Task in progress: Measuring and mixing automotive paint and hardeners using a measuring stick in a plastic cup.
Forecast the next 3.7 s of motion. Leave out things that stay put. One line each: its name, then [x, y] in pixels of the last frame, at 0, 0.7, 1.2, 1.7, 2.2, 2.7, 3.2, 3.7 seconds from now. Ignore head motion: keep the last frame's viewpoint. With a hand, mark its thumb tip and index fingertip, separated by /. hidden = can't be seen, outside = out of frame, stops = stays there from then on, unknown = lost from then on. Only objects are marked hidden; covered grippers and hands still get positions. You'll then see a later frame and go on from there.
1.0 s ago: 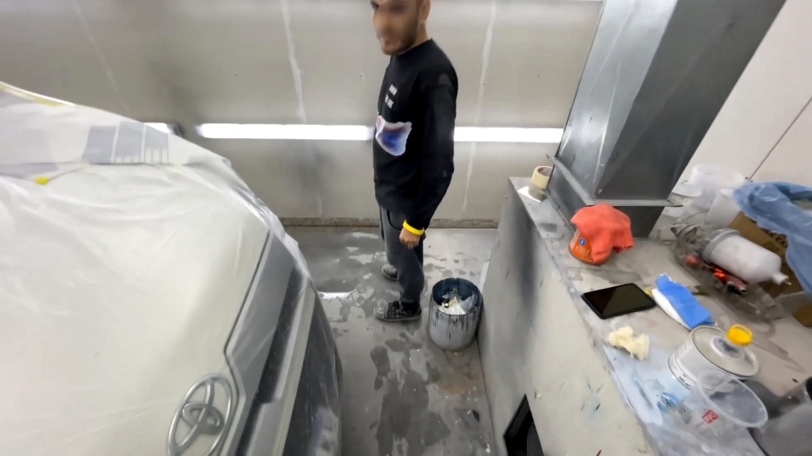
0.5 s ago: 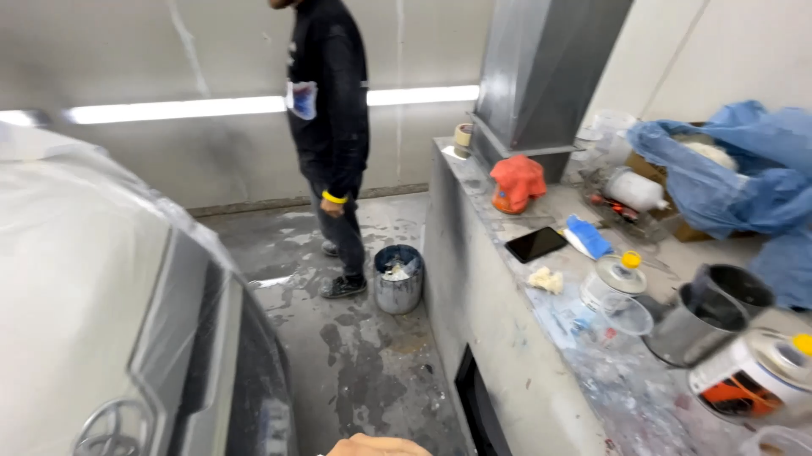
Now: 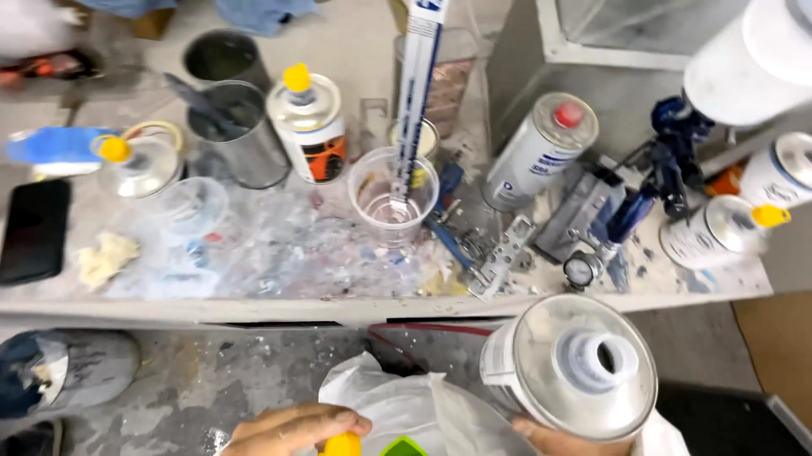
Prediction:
round metal can with white label and open spout: hidden [502, 287] [489, 264] [483, 261] stops
small yellow plastic cap: [341, 445] [330, 306] [327, 300] stops
left hand: [333, 376]/[331, 368] [340, 320]/[327, 291] [336, 313]/[322, 288] [334, 314]/[323, 286] stops

